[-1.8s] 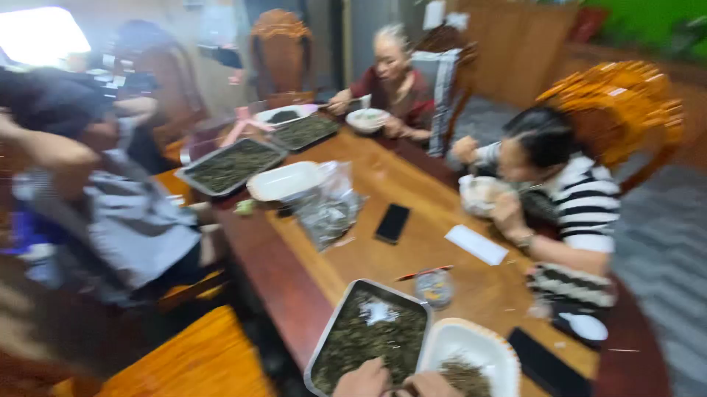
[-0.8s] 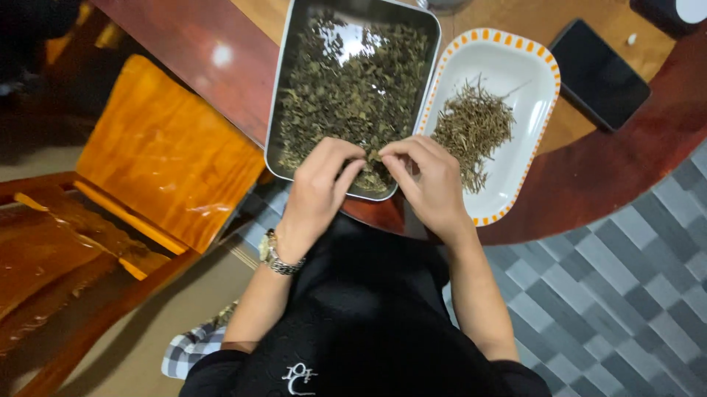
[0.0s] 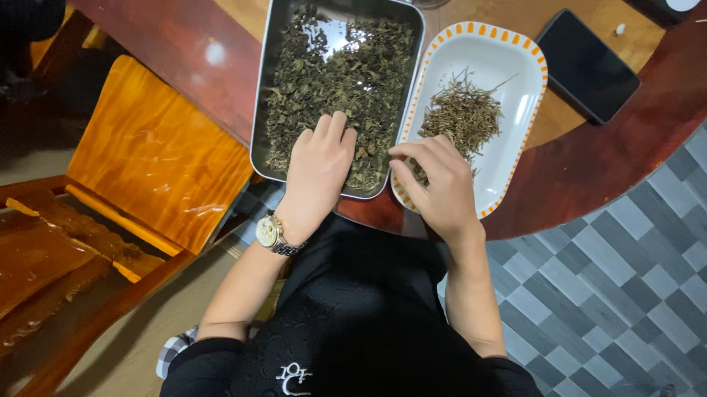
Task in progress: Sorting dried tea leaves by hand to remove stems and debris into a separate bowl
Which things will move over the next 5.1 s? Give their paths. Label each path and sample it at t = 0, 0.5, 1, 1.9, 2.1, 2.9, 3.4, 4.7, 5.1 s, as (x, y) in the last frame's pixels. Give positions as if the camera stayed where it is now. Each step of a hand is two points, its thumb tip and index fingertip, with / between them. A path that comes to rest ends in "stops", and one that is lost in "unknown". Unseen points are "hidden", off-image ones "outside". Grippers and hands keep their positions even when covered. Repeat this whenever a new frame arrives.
small dried tea sprig: (388, 156) (413, 156) hidden hidden hidden hidden hidden hidden hidden
left hand: (350, 139)/(346, 144) (351, 145)/(353, 150) (350, 147)/(351, 149) (383, 163)/(382, 161) (376, 133)/(376, 133) (368, 123)/(377, 120) (371, 144)/(371, 142) (376, 116)/(381, 118) (379, 124)/(380, 120)
right hand: (392, 160)/(390, 152) (415, 158)/(413, 150) (409, 159)/(409, 152) (386, 160)/(388, 162) (425, 154)/(421, 158) (453, 156)/(453, 158) (389, 151)/(393, 143) (448, 159)/(453, 170) (446, 160)/(451, 170)

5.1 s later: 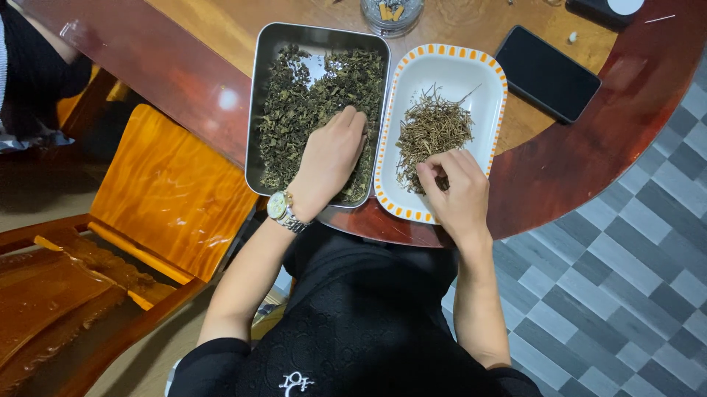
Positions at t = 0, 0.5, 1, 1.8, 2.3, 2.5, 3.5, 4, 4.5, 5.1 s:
thin dried tea stem: hidden (356, 149) (347, 160) hidden hidden hidden hidden hidden hidden hidden
left hand: (360, 137)/(360, 133) (353, 150)/(347, 149) (346, 163)/(347, 162) (345, 105)/(341, 98) (338, 107)/(344, 101) (345, 113)/(335, 109) (318, 146)/(321, 142) (294, 141)/(311, 138) (382, 219)/(393, 235) (438, 263)/(448, 272)
right hand: (420, 162)/(427, 171) (371, 157)/(372, 151) (351, 161)/(351, 159) (426, 167)/(432, 177) (424, 170)/(431, 179) (425, 170)/(430, 178) (322, 151)/(323, 144) (331, 151)/(335, 153) (256, 244)/(276, 247) (258, 396)/(222, 379)

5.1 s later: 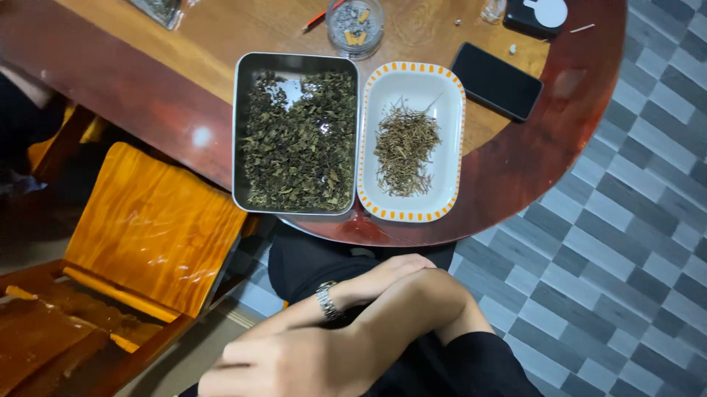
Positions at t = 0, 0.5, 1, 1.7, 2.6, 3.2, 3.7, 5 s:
left hand: (426, 262)/(436, 271) (434, 260)/(442, 269) (366, 215)/(369, 219) (310, 146)/(306, 126) (319, 107)/(327, 104) (331, 144)/(318, 116) (288, 108)/(300, 95) (315, 107)/(318, 103)
right hand: outside/(229, 390) (248, 339)/(236, 326) (389, 164)/(391, 166) (406, 155)/(407, 155) (405, 157)/(406, 157) stops

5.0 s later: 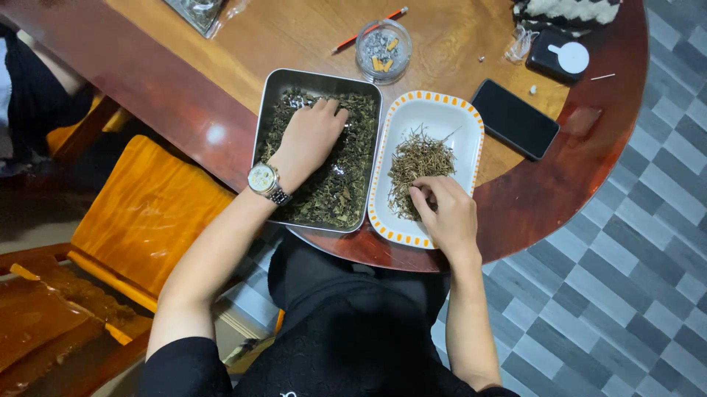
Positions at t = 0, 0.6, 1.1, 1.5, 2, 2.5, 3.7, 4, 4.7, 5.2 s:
left hand: (333, 126)/(337, 122) (314, 175)/(323, 166) (309, 196)/(312, 190) (301, 202)/(302, 198) (310, 199)/(291, 188) (316, 195)/(309, 167) (348, 215)/(334, 180) (347, 228)/(335, 193) (355, 235)/(338, 194) (353, 233)/(339, 198)
right hand: (413, 188)/(415, 186) (377, 188)/(377, 180) (314, 189)/(314, 185) (305, 193)/(308, 194) (397, 191)/(399, 188) (455, 191)/(473, 167) (412, 174)/(416, 157) (322, 172)/(320, 163) (274, 171)/(278, 162) (266, 179)/(272, 173)

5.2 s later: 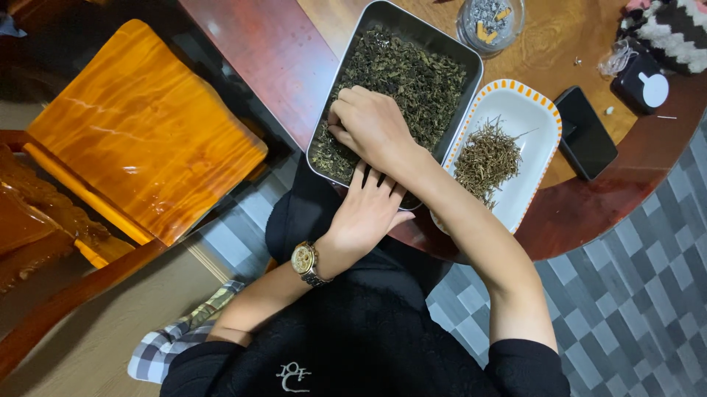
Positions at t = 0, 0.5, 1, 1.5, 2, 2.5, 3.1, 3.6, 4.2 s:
left hand: (411, 213)/(408, 173) (411, 214)/(409, 173) (411, 214)/(409, 174) (412, 217)/(408, 167) (411, 216)/(407, 167) (409, 216)/(403, 182) (412, 216)/(412, 173) (367, 155)/(355, 149) (375, 152)/(370, 145)
right hand: (332, 130)/(342, 125) (341, 136)/(340, 130) (340, 129)/(343, 134) (360, 106)/(374, 102) (371, 108)/(375, 101) (329, 130)/(338, 129) (389, 118)/(391, 114) (480, 171)/(485, 168) (501, 192)/(498, 191)

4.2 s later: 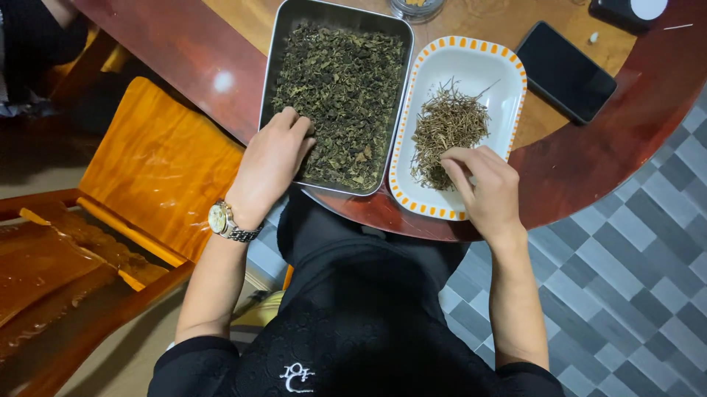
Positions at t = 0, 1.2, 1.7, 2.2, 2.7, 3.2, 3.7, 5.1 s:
left hand: (312, 145)/(305, 139) (329, 161)/(328, 161) (339, 170)/(339, 168) (320, 141)/(318, 138) (319, 136)/(315, 135) (333, 138)/(323, 143) (336, 147)/(338, 140) (340, 143)/(338, 140)
right hand: (445, 158)/(442, 157) (345, 165)/(347, 162) (341, 165)/(344, 168) (430, 153)/(429, 159) (448, 159)/(451, 162) (437, 153)/(439, 155) (432, 156)/(434, 158) (393, 151)/(393, 152)

